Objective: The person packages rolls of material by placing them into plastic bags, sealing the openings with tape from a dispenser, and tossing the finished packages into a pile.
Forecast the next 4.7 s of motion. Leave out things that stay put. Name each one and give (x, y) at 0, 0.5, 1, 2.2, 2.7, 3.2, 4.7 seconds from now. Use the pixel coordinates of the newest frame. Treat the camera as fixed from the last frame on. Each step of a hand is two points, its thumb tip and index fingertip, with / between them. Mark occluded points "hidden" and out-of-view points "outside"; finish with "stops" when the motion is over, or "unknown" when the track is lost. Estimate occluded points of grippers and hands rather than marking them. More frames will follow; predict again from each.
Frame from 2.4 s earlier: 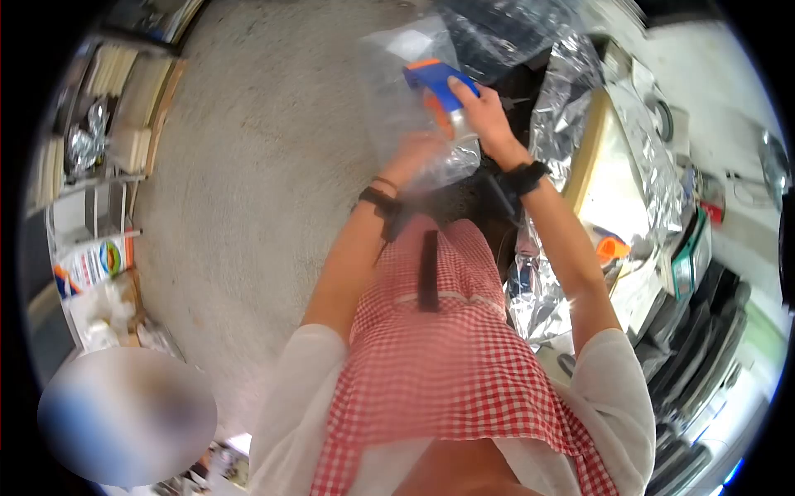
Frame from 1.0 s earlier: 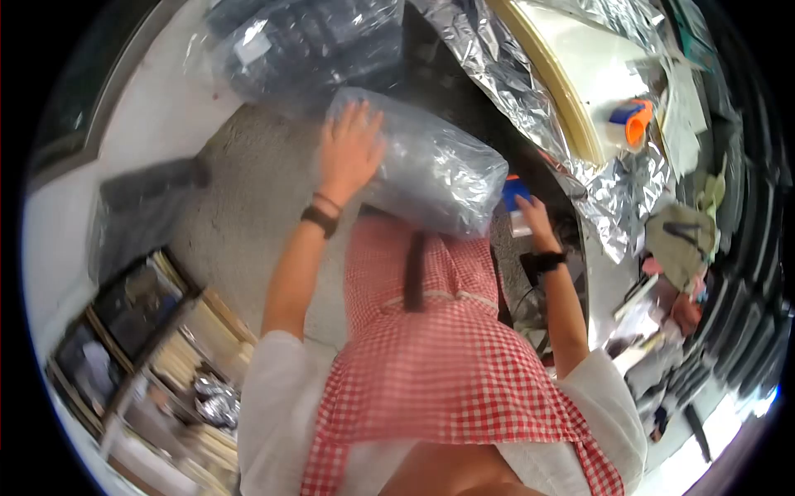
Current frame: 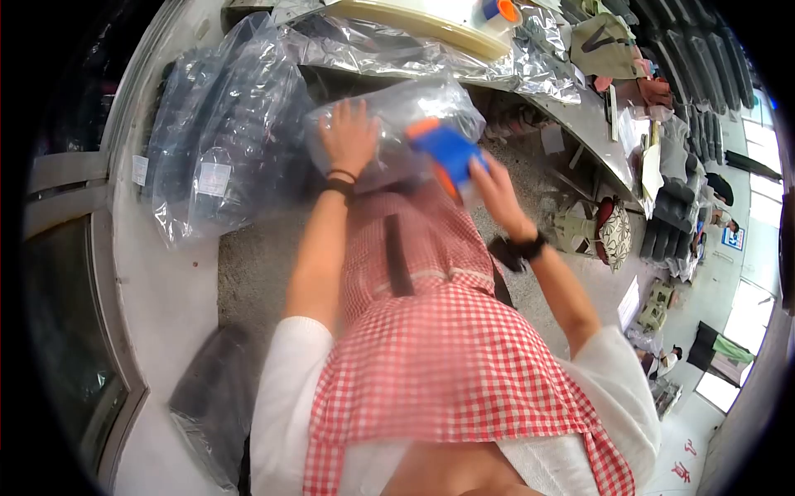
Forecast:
blue and orange tape dispenser: (447, 155) (433, 201) (535, 64) hidden hidden (458, 1) (458, 1)
clear plastic bag of dark rolls: (395, 130) (413, 147) (438, 182) outside hidden hidden hidden
clear plastic bag of dark rolls: (246, 139) (246, 139) (246, 139) (246, 139) (246, 139) (246, 139) (473, 174)
left hand: (374, 121)/(362, 101) (385, 163)/(370, 139) (416, 164)/(395, 150) outside unknown
right hand: (471, 164)/(461, 167) (427, 216)/(436, 210) (516, 73)/(532, 54) (622, 71)/(600, 55) unknown

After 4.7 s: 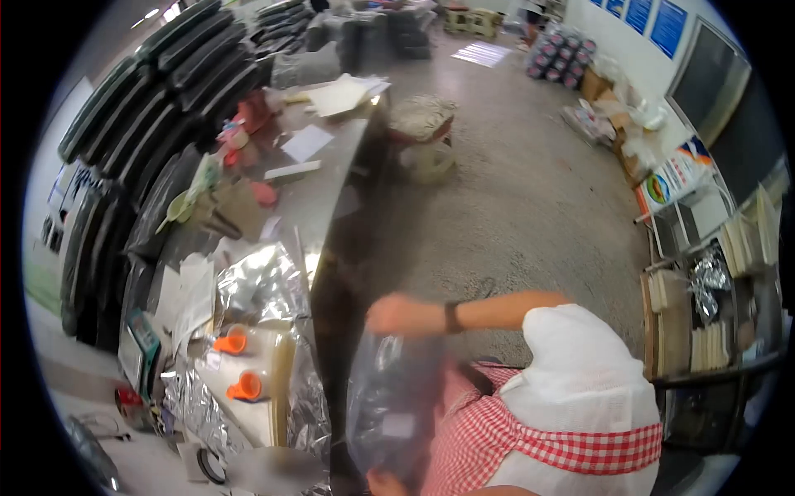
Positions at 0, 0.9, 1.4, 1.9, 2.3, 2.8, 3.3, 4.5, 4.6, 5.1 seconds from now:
blue and orange tape dispenser: (246, 387) (246, 387) (246, 387) (246, 387) (246, 387) (246, 387) (246, 387) (321, 417) (335, 421) (411, 428)
clear plastic bag of dark rolls: (397, 403) (381, 445) (380, 423) (382, 420) (372, 448) (370, 443) (366, 440) (373, 458) (370, 463) (338, 446)
left hand: (388, 470)/(374, 465) outside (409, 413)/(402, 394) (368, 433)/(366, 434) (400, 466)/(397, 457) (387, 421)/(381, 420) (381, 421)/(386, 424) (373, 416)/(376, 418) (368, 417)/(370, 420) (321, 420)/(327, 424)
right hand: (391, 336)/(385, 333) (432, 399)/(429, 389) (442, 388)/(444, 384) (419, 418)/(421, 414) (401, 409)/(400, 412) (393, 405)/(389, 405) (371, 371)/(368, 362) (306, 411)/(320, 415) (315, 414)/(330, 417) (432, 424)/(427, 417)

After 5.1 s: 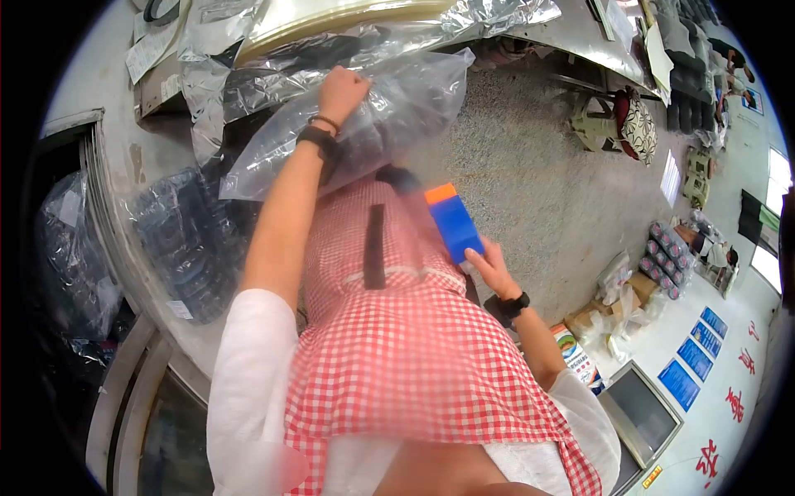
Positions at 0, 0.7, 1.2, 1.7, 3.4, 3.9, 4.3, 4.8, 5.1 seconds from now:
blue and orange tape dispenser: (453, 223) (429, 180) (309, 177) (357, 223) (448, 234) (442, 232) (456, 231) (457, 217) (482, 151)
clear plastic bag of dark rolls: (360, 126) (370, 172) (355, 170) (352, 146) (425, 225) (410, 227) (421, 235) (422, 233) (418, 228)
left hand: (372, 84)/(363, 93) (356, 206)/(346, 209) (323, 170)/(319, 179) (300, 139)/(300, 152) (342, 125)/(336, 104) (388, 168)/(392, 125) (407, 182)/(429, 173) (383, 145)/(371, 112) (384, 164)/(387, 135)
right hand: (465, 245)/(459, 229) (460, 178)/(448, 185) (321, 161)/(322, 175) (364, 242)/(370, 233) (419, 267)/(430, 258) (420, 260)/(431, 259) (439, 254)/(444, 246) (453, 244)/(453, 232) (456, 180)/(468, 172)

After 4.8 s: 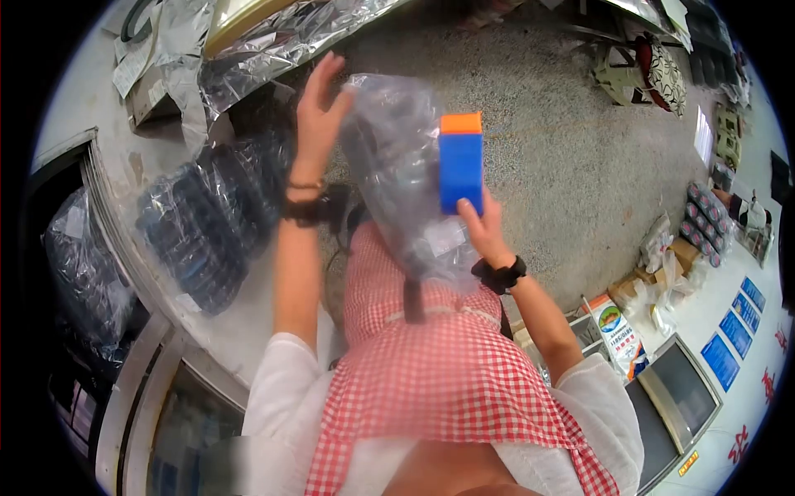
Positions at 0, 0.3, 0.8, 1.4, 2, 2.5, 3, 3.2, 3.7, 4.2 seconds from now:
blue and orange tape dispenser: (461, 164) (483, 84) (461, 99) (456, 98) (498, 124) (399, 132) (391, 126) (405, 151) (449, 193) (403, 137)
clear plastic bag of dark rolls: (404, 180) (406, 179) (401, 176) (403, 168) (407, 179) (380, 168) (380, 168) (380, 168) (413, 171) (503, 226)
left hand: (354, 89)/(337, 58) (367, 115)/(366, 82) (384, 73)/(381, 70) (369, 108)/(341, 66) (402, 157)/(418, 135) (324, 86)/(341, 87) (371, 70)/(374, 75) (377, 78)/(374, 84) (421, 88)/(421, 81) (462, 257)/(472, 241)
right hand: (463, 200)/(462, 186) (458, 123)/(472, 113) (432, 134)/(451, 128) (436, 134)/(450, 123) (520, 151)/(497, 142) (407, 176)/(408, 155) (408, 157)/(404, 148) (416, 180)/(416, 169) (458, 221)/(456, 214) (408, 151)/(405, 154)

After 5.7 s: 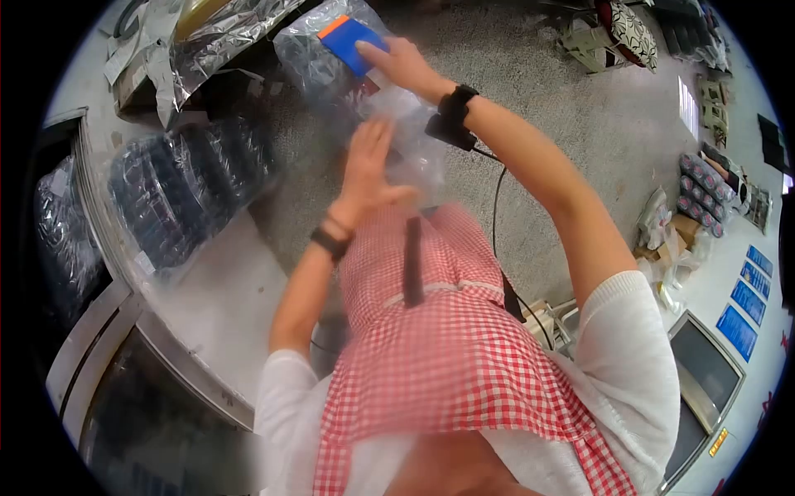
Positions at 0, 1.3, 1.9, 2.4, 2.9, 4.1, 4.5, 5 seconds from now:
blue and orange tape dispenser: (352, 46) (458, 194) (486, 114) (501, 68) outside hidden hidden hidden
clear plastic bag of dark rolls: (360, 99) (440, 73) (383, 4) (335, 25) (327, 38) hidden hidden hidden
left hand: (421, 180)/(408, 138) (404, 83)/(412, 96) (376, 70)/(382, 86) (337, 110)/(315, 124) (329, 108)/(298, 121) unknown
right hand: (358, 49)/(363, 66) (461, 208)/(463, 196) (442, 121)/(445, 118) (498, 73)/(506, 77) outside outside outside unknown

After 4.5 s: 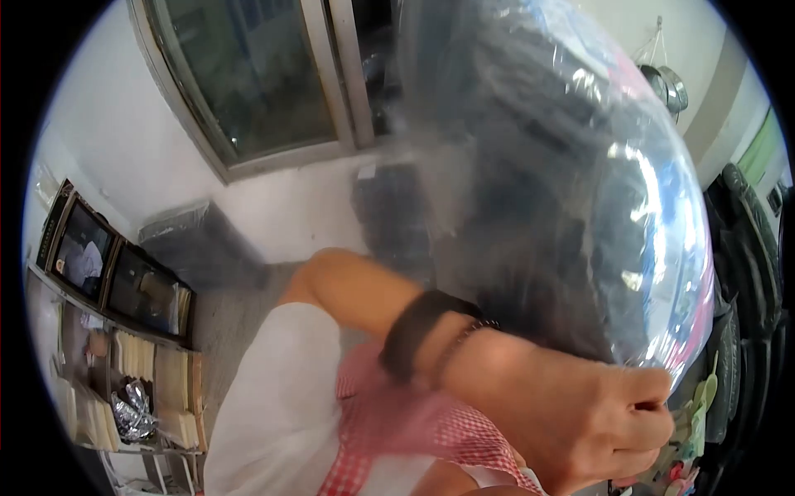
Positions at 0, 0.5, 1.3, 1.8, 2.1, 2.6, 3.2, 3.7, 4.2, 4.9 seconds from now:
blue and orange tape dispenser: hidden (432, 49) (581, 274) stops
clear plastic bag of dark rolls: (553, 186) (403, 19) hidden hidden hidden hidden hidden hidden hidden hidden
clear plastic bag of dark rolls: (391, 217) (391, 217) (391, 217) (391, 217) (391, 217) (391, 217) (422, 205) (436, 267) (442, 313) (453, 344)
clear plastic bag of dark rolls: (425, 101) (425, 101) (425, 101) (428, 83) (430, 51) (394, 121) (394, 121) hidden hidden hidden
left hand: (635, 446)/(612, 438) outside (396, 133)/(382, 118) (387, 95)/(387, 101) (428, 37)/(420, 23) (376, 147)/(368, 134) (343, 181)/(339, 186) (406, 187)/(407, 190) (465, 232)/(458, 229) (399, 196)/(395, 198)
right hand: (511, 388)/(505, 383) (433, 40)/(430, 49) (534, 198)/(544, 184) (457, 118)/(472, 107) (434, 95)/(439, 93) (433, 105)/(435, 99) (475, 181)/(480, 188) (461, 311)/(457, 318) (445, 396)/(437, 401) (468, 432)/(446, 440)

